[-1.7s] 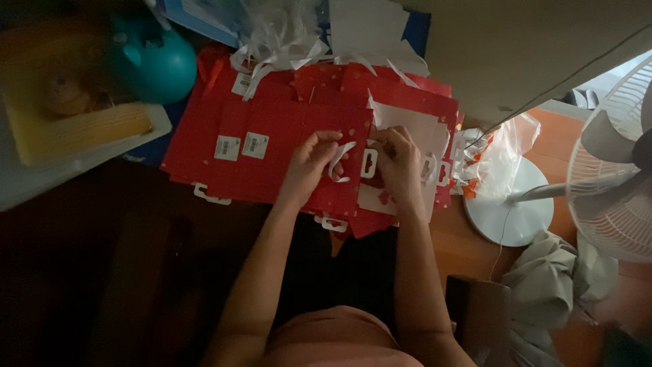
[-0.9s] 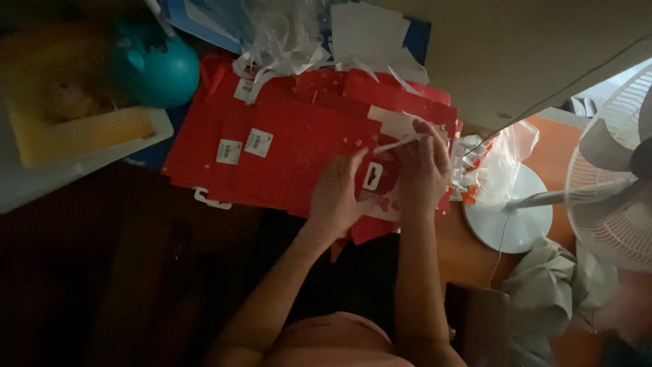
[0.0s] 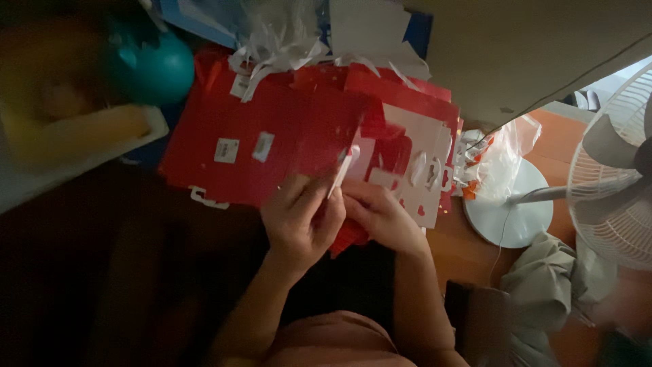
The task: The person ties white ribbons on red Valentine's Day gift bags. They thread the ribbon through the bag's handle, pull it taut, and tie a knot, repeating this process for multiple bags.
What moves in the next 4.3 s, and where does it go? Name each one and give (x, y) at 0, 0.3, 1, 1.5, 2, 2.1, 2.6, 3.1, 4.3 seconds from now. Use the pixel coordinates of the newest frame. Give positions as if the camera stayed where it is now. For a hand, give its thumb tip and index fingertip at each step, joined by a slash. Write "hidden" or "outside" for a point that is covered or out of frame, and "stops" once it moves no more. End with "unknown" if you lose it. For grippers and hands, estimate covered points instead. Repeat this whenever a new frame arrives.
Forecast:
red Valentine's gift bag: (306, 158) (341, 156) (358, 155) (383, 132) (379, 137) (395, 142) (417, 147) stops
red Valentine's gift bag: (232, 168) (232, 168) (232, 168) (232, 168) (234, 135) (283, 147) (308, 143) stops
white ribbon: (348, 159) (367, 161) (420, 169) stops
left hand: (334, 186)/(335, 168) (376, 186)/(373, 156) (293, 188)/(297, 178) (336, 210)/(330, 179) (281, 178)/(283, 184) (324, 192)/(321, 189) (392, 176)/(364, 134) (370, 184)/(363, 154) (354, 159)/(392, 165)
right hand: (339, 200)/(332, 197) (413, 192)/(408, 182) (322, 224)/(332, 166) (421, 172)/(414, 141) (383, 200)/(372, 177) (382, 200)/(371, 180) (422, 150)/(418, 134) (409, 95)/(406, 90) (372, 195)/(364, 193)

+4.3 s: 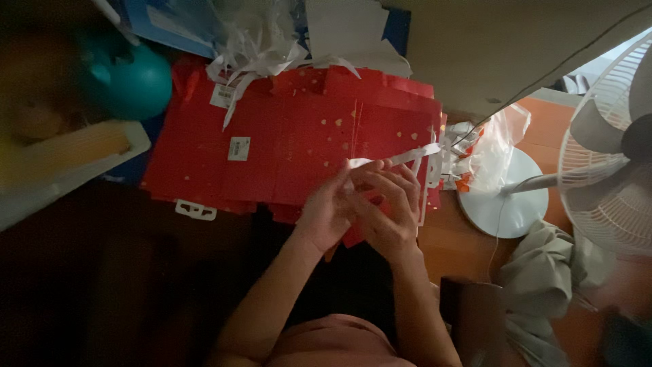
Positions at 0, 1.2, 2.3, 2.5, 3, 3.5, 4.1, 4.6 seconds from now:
red Valentine's gift bag: (295, 153) (316, 142) stops
white ribbon: (399, 158) (374, 154) (354, 170) (346, 164) (336, 158) (324, 156) (338, 157) (318, 161)
left hand: (340, 162)/(379, 165) (351, 171)/(346, 180) (346, 171)/(344, 167) (343, 164)/(345, 163) (343, 165)/(343, 163) (331, 159)/(337, 155) (359, 176)/(355, 171) (355, 169)/(352, 169)
right hand: (360, 197)/(351, 196) (383, 161)/(382, 153) (366, 179)/(368, 172) (370, 180)/(370, 171) (375, 178)/(372, 171) (373, 178)/(373, 170) (375, 179)/(371, 169) (374, 187)/(371, 173)

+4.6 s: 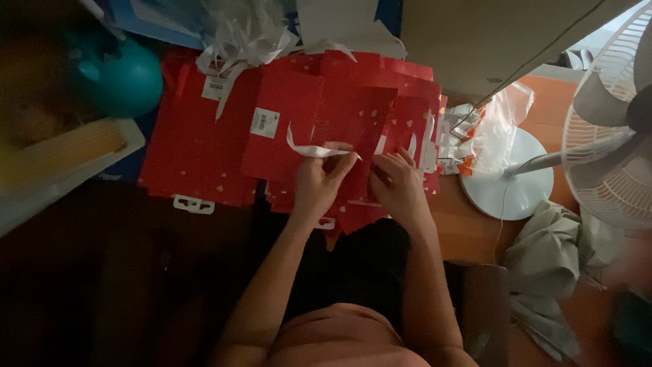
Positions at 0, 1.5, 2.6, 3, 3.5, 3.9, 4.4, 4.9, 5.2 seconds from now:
red Valentine's gift bag: (316, 135) (316, 133) (314, 135) (314, 135) (315, 135) (310, 138) (304, 132) stops
white ribbon: (316, 151) (349, 129) (307, 150) (307, 152) (318, 156) (292, 159) (341, 170) (337, 169) (320, 172)
left hand: (353, 157)/(350, 157) (369, 158)/(357, 136) (326, 148)/(324, 129) (325, 147)/(329, 137) (281, 143)/(298, 144) (166, 132)/(178, 123) (353, 135)/(352, 142) (354, 147)/(346, 159) (347, 154)/(339, 165)
right hand: (373, 174)/(369, 160) (379, 167)/(379, 161) (394, 158)/(384, 163) (388, 153)/(377, 151) (375, 163)/(376, 166) (370, 164)/(375, 164) (369, 165)/(377, 134) (367, 174)/(371, 132) (366, 181)/(362, 148)

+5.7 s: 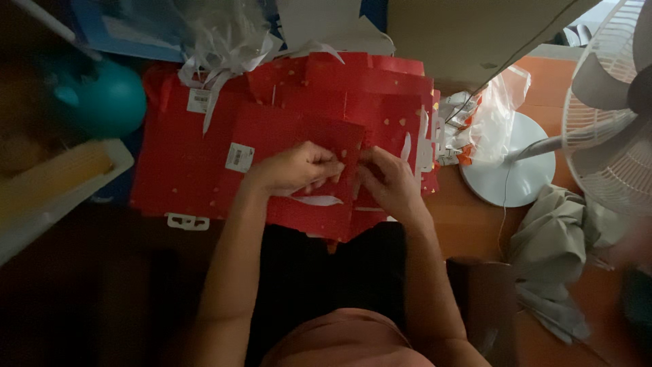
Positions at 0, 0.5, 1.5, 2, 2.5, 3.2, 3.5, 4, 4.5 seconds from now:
red Valentine's gift bag: (290, 163) (295, 170) (303, 172) (305, 170) (305, 171) (308, 170) (307, 170) (300, 168) (289, 167)
white ribbon: (316, 200) (324, 199) (342, 143) (344, 148) (342, 157) (340, 173) (386, 157) (365, 142) (326, 163)
left hand: (343, 166)/(334, 184) (341, 159)/(341, 173) (316, 142)/(333, 151) (322, 145)/(338, 153) (326, 150)/(336, 164) (329, 153)/(342, 159) (344, 159)/(352, 159) (354, 174)/(342, 145) (305, 188)/(306, 162)
right hand: (361, 169)/(357, 157) (397, 143)/(396, 143) (429, 142)/(422, 137) (377, 162)/(384, 166) (384, 159)/(379, 155) (399, 161)/(394, 166) (453, 146)/(443, 152) (397, 162)/(379, 160) (355, 209)/(345, 196)

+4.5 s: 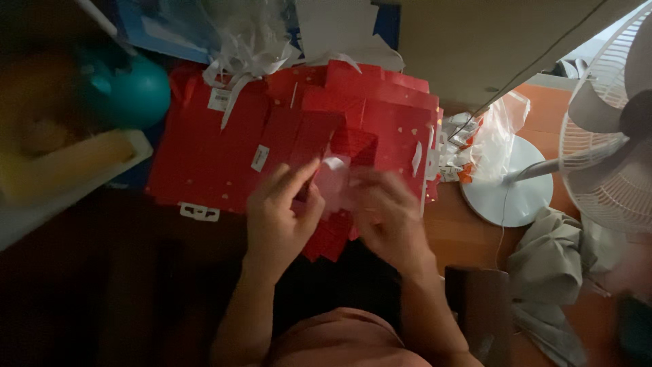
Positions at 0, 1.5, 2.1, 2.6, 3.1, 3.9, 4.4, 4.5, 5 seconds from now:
red Valentine's gift bag: (301, 163) (295, 162) (283, 170) (306, 186) (281, 170) (280, 174) stops
white ribbon: hidden (284, 57) (284, 57) (284, 57) (284, 57) (295, 87) (302, 108) (310, 109) (369, 128)
stack of red gift bags: (382, 90) (354, 82) (307, 73) stops
left hand: (315, 184)/(317, 160) (338, 164)/(340, 149) (330, 166)/(331, 149) (299, 205)/(304, 181) (339, 158)/(324, 132) (334, 162)/(316, 141) (347, 166)/(332, 143) (354, 176)/(326, 144) (340, 178)/(325, 156)
right hand: (360, 208)/(352, 194) (419, 152)/(417, 138) (382, 153)/(407, 106) (375, 154)/(365, 147) (355, 177)/(359, 179) (287, 45)/(282, 40) (341, 142)/(339, 136) (347, 147)/(342, 141) (422, 150)/(418, 146)

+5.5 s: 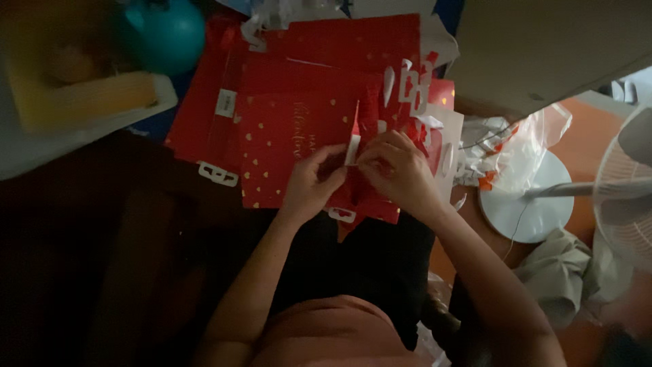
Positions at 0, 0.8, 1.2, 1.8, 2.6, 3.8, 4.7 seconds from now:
red Valentine's gift bag: (297, 149) (296, 147) (302, 141) (328, 113) (323, 112) (319, 115) (317, 116)
white ribbon: (357, 166) (358, 171) (354, 156) (353, 131) (339, 133) (335, 133) (319, 145)
left hand: (347, 167)/(349, 149) (349, 173)/(346, 170) (344, 153)/(341, 152) (368, 143)/(362, 144) (339, 133)/(343, 129) (336, 126)/(341, 138) (272, 125)/(278, 124)
right hand: (364, 167)/(363, 157) (364, 172)/(363, 163) (377, 158)/(370, 155) (383, 141)/(382, 160) (377, 149)/(381, 159) (380, 154)/(372, 150) (375, 155)/(376, 156)

